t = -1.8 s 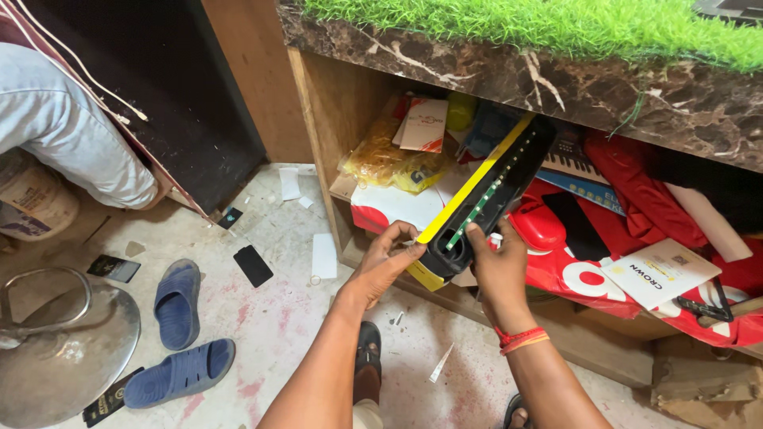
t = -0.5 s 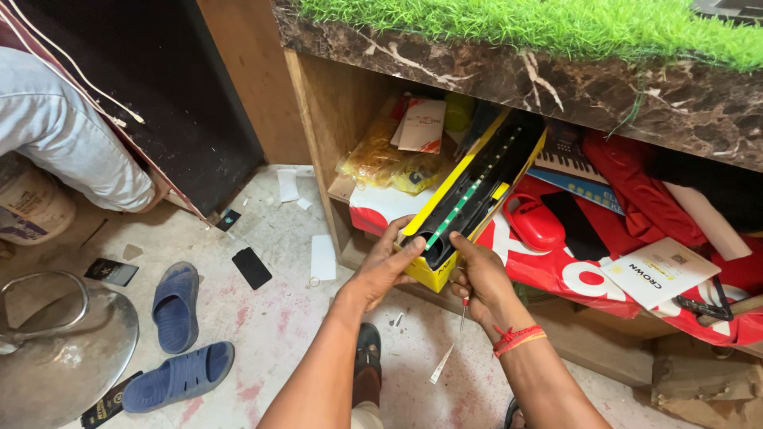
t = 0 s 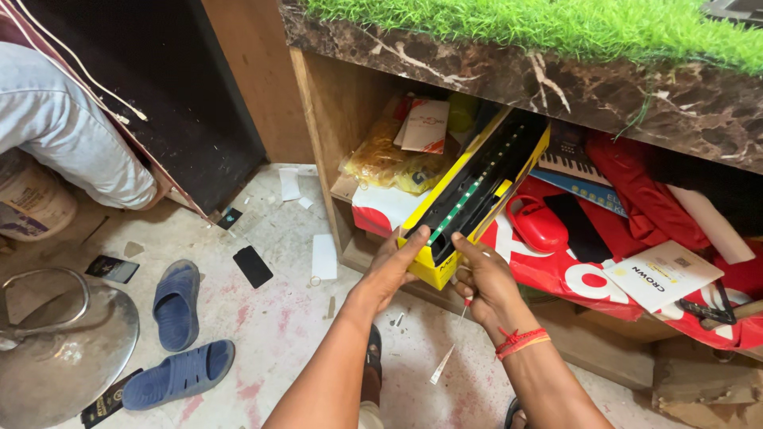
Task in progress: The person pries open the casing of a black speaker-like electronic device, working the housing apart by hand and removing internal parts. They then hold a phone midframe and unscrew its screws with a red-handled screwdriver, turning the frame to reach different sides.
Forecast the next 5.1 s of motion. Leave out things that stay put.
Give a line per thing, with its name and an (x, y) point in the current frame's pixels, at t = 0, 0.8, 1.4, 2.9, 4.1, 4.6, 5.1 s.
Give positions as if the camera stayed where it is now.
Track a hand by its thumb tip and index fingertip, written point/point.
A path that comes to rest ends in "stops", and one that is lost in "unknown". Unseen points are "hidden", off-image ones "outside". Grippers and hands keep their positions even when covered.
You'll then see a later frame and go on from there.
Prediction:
black bar speaker: (479, 185) (415, 129) (374, 125) stops
yellow cardboard box: (472, 203) (419, 150) (377, 141) stops
red-handled screwdriver: (467, 302) (507, 313) (517, 324) (654, 292) (669, 310) (671, 342) (721, 308)
black phone midframe: (712, 306) (712, 306) (712, 306) (712, 306) (712, 306) (703, 295) (714, 270)
white CROWN card: (663, 273) (663, 273) (663, 273) (663, 273) (663, 273) (663, 273) (644, 239)
left hand: (426, 229)/(418, 223) (397, 169)/(394, 177) (377, 180)/(365, 182) (532, 255)/(522, 250) (535, 281)/(534, 290) (547, 293)/(549, 302) (548, 297)/(549, 306)
right hand: (458, 234)/(462, 245) (492, 239)/(475, 254) (502, 253)/(480, 261) (680, 283)/(630, 277) (700, 295)/(690, 291) (673, 323)/(690, 298) (690, 302)/(698, 282)

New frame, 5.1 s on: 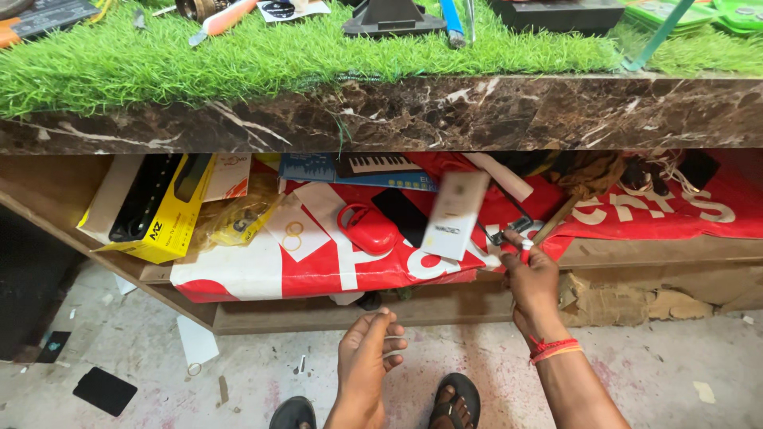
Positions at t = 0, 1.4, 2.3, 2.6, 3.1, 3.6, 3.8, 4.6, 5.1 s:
red-handled screwdriver: (525, 253) (413, 344) (408, 333) (406, 341) (403, 346) (396, 349) (390, 353) (391, 347) (393, 343)
black phone midframe: (510, 222) (284, 303) stops
white CROWN card: (455, 214) (403, 223) stops
left hand: (385, 313)/(392, 318) (213, 333)/(325, 269) (219, 314)/(327, 278) (215, 314)/(325, 276) (217, 315)/(329, 279) (226, 322)/(331, 276) stops
right hand: (503, 256)/(504, 236) (409, 304)/(385, 316) (395, 333)/(397, 324) (388, 336)/(393, 333) (388, 341)/(392, 337) (379, 346)/(384, 340) (373, 352)/(378, 345) (373, 348)/(376, 338) (377, 343)/(376, 336)

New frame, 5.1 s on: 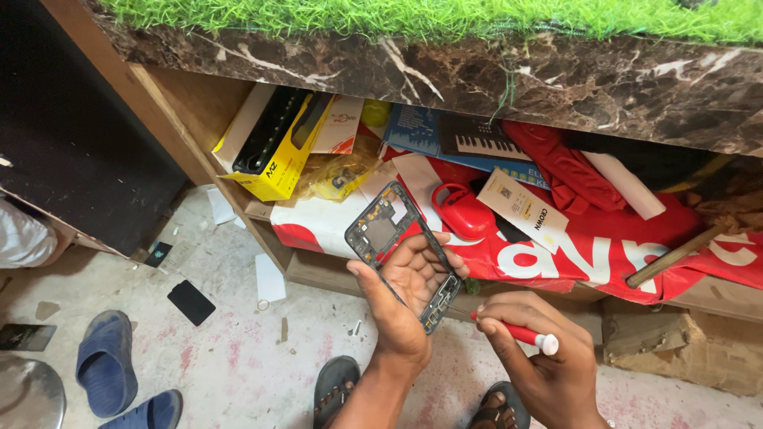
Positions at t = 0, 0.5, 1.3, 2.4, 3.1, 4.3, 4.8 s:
red-handled screwdriver: (505, 328) (507, 326) (504, 329) (519, 321) (519, 324) (521, 320) (512, 318)
black phone midframe: (403, 259) (404, 259) (399, 257) (415, 259) (420, 254) (391, 255) (391, 255)
left hand: (346, 264)/(447, 240) (344, 266)/(446, 240) (338, 263)/(440, 238) (367, 279)/(454, 245) (377, 285)/(454, 241) (326, 250)/(432, 234) (327, 253)/(432, 236)
right hand: (486, 323)/(487, 316) (488, 320)/(489, 315) (485, 323)/(485, 318) (495, 314)/(497, 310) (491, 317)/(484, 308) (509, 316)/(509, 307) (499, 315)/(500, 302)

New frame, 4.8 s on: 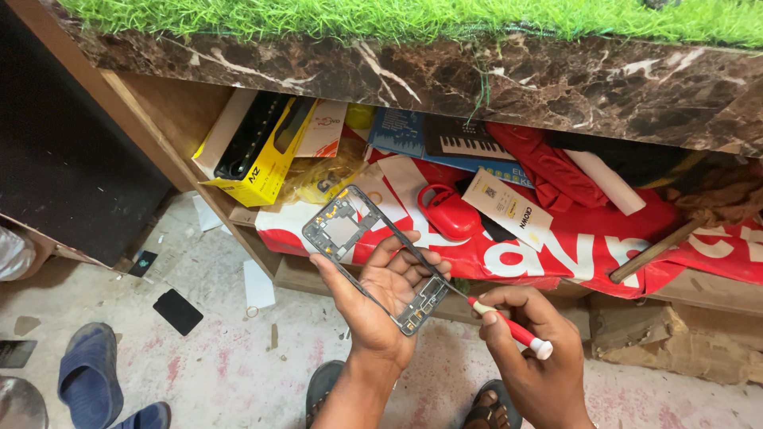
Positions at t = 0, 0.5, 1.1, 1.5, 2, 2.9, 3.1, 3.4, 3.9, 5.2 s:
red-handled screwdriver: (498, 318) (501, 315) (497, 314) (508, 304) (513, 304) (510, 311) (510, 311) (510, 311) (512, 312) (501, 315)
black phone midframe: (376, 260) (384, 260) (401, 263) (440, 280) (462, 293) (467, 297) stops
left hand: (310, 259)/(416, 239) (318, 256)/(424, 241) (342, 253)/(439, 249) (379, 249)/(485, 277) (410, 256)/(500, 295) (417, 262)/(498, 300) (418, 261)/(498, 300) (419, 262)/(498, 301) (418, 262)/(497, 301) (425, 262)/(502, 298)
right hand: (485, 316)/(485, 303) (491, 315)/(490, 300) (488, 315)/(492, 298) (495, 313)/(508, 281) (495, 312)/(506, 274) (494, 317)/(503, 280) (495, 317)/(503, 281) (493, 319)/(503, 281) (492, 322)/(503, 283) (487, 323)/(495, 286)

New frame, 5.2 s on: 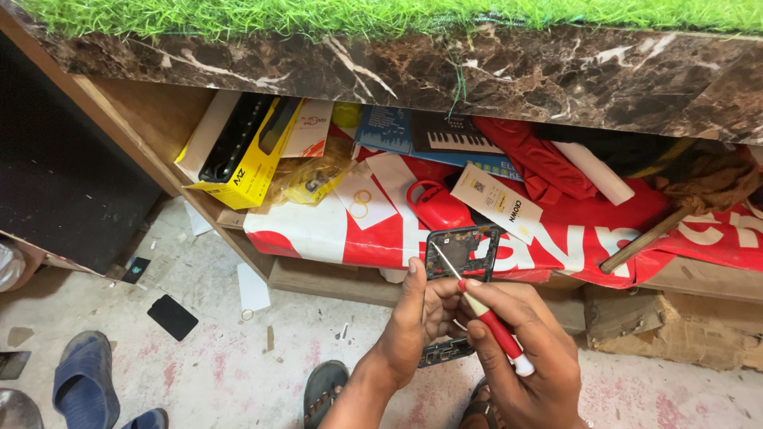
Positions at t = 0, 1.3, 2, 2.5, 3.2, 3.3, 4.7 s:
red-handled screwdriver: (483, 312) (484, 307) (487, 305) (457, 335) (486, 305) stops
left hand: (408, 260)/(488, 294) (404, 260)/(487, 301) (408, 261)/(487, 310) stops
right hand: (470, 321)/(476, 283) (475, 323)/(476, 282) (478, 321)/(476, 283) (452, 354)/(446, 316) (477, 320)/(475, 281) stops

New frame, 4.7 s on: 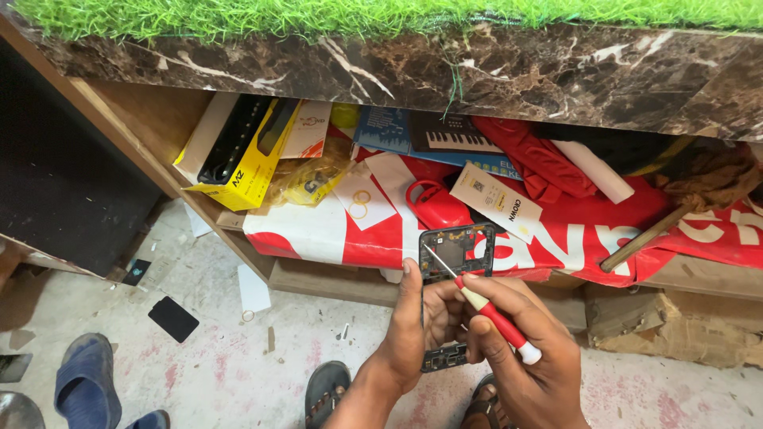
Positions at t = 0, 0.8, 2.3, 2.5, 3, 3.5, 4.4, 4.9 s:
left hand: (398, 261)/(486, 311) (401, 261)/(488, 313) (403, 261)/(487, 312) (403, 263)/(487, 312) (401, 262)/(483, 310) (400, 263)/(484, 312) (407, 265)/(490, 303) (408, 264)/(491, 296)

